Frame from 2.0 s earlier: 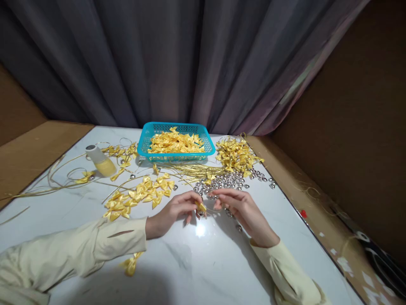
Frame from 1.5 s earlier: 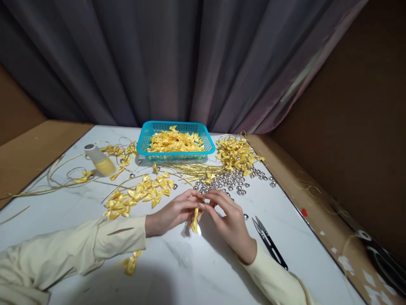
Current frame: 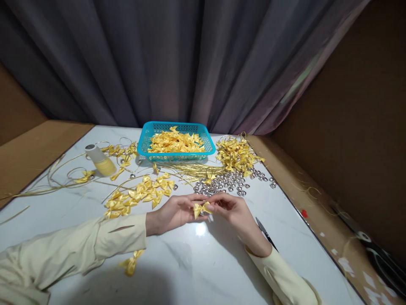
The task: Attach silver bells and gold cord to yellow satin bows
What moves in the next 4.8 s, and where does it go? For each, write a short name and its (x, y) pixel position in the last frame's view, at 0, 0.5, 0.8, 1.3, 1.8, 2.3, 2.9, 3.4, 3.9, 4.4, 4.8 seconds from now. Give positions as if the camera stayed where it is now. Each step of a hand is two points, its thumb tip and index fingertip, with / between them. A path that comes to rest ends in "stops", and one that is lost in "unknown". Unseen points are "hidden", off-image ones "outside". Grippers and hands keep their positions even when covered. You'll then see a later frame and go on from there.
yellow satin bow with silver bell: (201, 209) (206, 203) (207, 208) (205, 207) (204, 209) (204, 206) (204, 217) (206, 224) (207, 230) (204, 221) (208, 222)
short gold cord: hidden hidden hidden hidden hidden hidden hidden hidden hidden (182, 155) (206, 209)
left hand: (196, 209)/(208, 199) (204, 199)/(207, 207) (205, 202)/(202, 209) (204, 202)/(199, 212) (203, 204)/(198, 215) (203, 202)/(197, 213) (206, 213)/(197, 221) (204, 219)/(198, 227) (203, 225)/(200, 233) (203, 209)/(201, 208) (206, 219)/(214, 220)
right hand: (206, 203)/(206, 204) (208, 198)/(209, 198) (199, 209)/(204, 213) (199, 214)/(208, 218) (207, 213)/(213, 223) (210, 203)/(211, 211) (231, 184)/(231, 176) (215, 189)/(215, 197) (171, 175)/(174, 173) (187, 154)/(187, 158) (204, 201)/(205, 207)

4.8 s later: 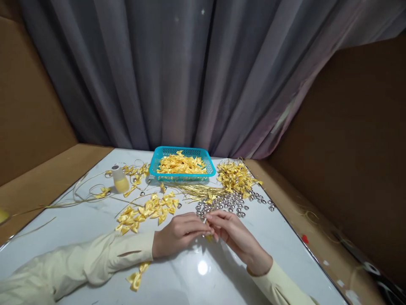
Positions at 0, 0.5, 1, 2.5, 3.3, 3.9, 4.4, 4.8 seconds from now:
yellow satin bow with silver bell: (208, 237) (209, 231) (213, 231) (217, 233) stops
short gold cord: (207, 224) (214, 199) (215, 213) (217, 236) (218, 242) (218, 239) stops
left hand: (206, 233)/(214, 236) (218, 207)/(213, 214) (210, 210)/(211, 214) (214, 237)/(210, 246) (216, 241)/(213, 252) (218, 239)/(213, 247) (217, 239)/(216, 249) (220, 234)/(216, 247)
right hand: (205, 217)/(206, 223) (224, 203)/(218, 201) (222, 215)/(217, 219) (223, 236)/(220, 237) (222, 246)/(219, 245) (222, 240)/(217, 241) stops

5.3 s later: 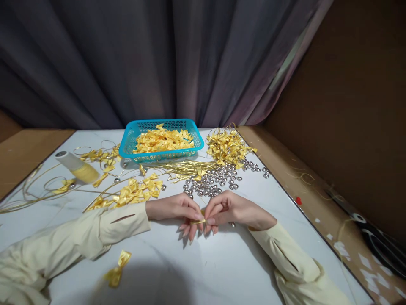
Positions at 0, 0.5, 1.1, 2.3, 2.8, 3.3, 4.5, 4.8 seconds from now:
short gold cord: (202, 221) (203, 225) (205, 225) (207, 221) (207, 221) (206, 222) (206, 229) (206, 230)
left hand: (204, 216)/(202, 231) (203, 231)/(202, 233) (205, 224)/(201, 231) (207, 222)/(207, 228) (207, 225)/(205, 231) (205, 226)/(206, 233) (201, 226)/(204, 236) (202, 225)/(204, 234)

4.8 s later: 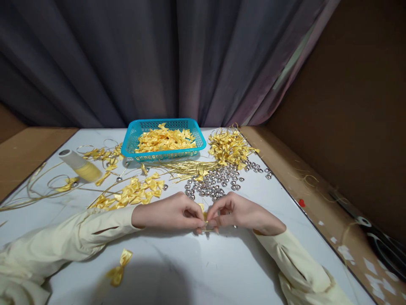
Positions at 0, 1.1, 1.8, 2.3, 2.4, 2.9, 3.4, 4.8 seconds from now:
yellow satin bow with silver bell: (206, 217) (202, 213) (201, 201) (202, 194) (203, 195) (204, 197) stops
short gold cord: (207, 230) (209, 206) (203, 211) (205, 204) stops
left hand: (203, 225)/(206, 235) (203, 201)/(204, 201) (200, 190)/(198, 196) (203, 193)/(203, 191) (203, 196)/(204, 192) (204, 195)/(204, 206) stops
right hand: (210, 225)/(207, 227) (213, 202)/(213, 207) (209, 206)/(207, 211) (207, 199)/(206, 205) (207, 199)/(206, 206) (207, 201)/(207, 208) (208, 198)/(205, 204) (210, 199)/(210, 191)

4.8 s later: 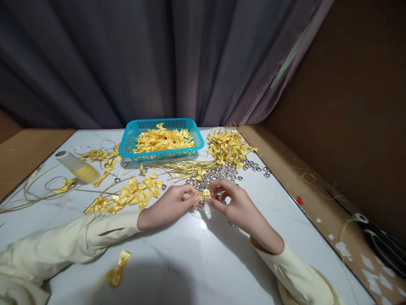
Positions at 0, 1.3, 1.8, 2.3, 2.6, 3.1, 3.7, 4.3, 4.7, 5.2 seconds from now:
yellow satin bow with silver bell: (204, 195) (204, 199) (204, 199) (203, 200) (203, 199) (202, 195) (200, 195) (200, 195) (203, 199) (204, 204)
short gold cord: (202, 206) (202, 209) (202, 210) (202, 211) (202, 211) (202, 206) (198, 207) (200, 205) (210, 192) (216, 193)
left hand: (202, 197)/(201, 203) (207, 197)/(204, 207) (203, 194)/(200, 208) (201, 198)/(194, 212) (199, 198)/(192, 209) (198, 197)/(192, 207) (197, 197)/(193, 206) (198, 196)/(192, 205) (201, 196)/(195, 208) (203, 199)/(197, 210)
right hand: (208, 198)/(208, 190) (203, 196)/(208, 191) (204, 196)/(211, 191) (203, 200)/(208, 192) (203, 199)/(207, 188) (203, 193)/(208, 187) (200, 204)/(202, 207) (227, 181)/(226, 183) (231, 172)/(228, 174) (229, 171)/(235, 176)

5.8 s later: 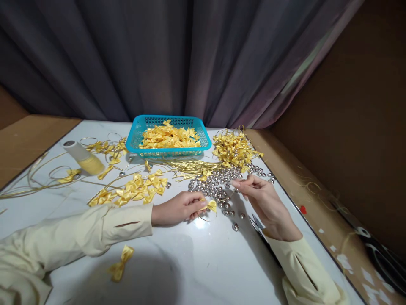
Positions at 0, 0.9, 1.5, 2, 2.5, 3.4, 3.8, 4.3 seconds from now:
yellow satin bow with silver bell: (211, 206) (211, 207) (210, 204) (207, 196) (208, 199) (209, 203) stops
short gold cord: (221, 198) (210, 218) (207, 215) (206, 208) (206, 211) (205, 214) stops
left hand: (210, 202)/(202, 213) (211, 203)/(201, 213) (210, 201)/(201, 211) (204, 195)/(197, 206) (204, 200)/(200, 210) (205, 204)/(201, 213) (205, 204)/(203, 213) (206, 207)/(204, 216)
right hand: (233, 182)/(249, 192) (224, 200)/(227, 197) (224, 194)/(221, 188) (232, 189)/(235, 174) (225, 192)/(227, 201) (210, 186)/(215, 200) stops

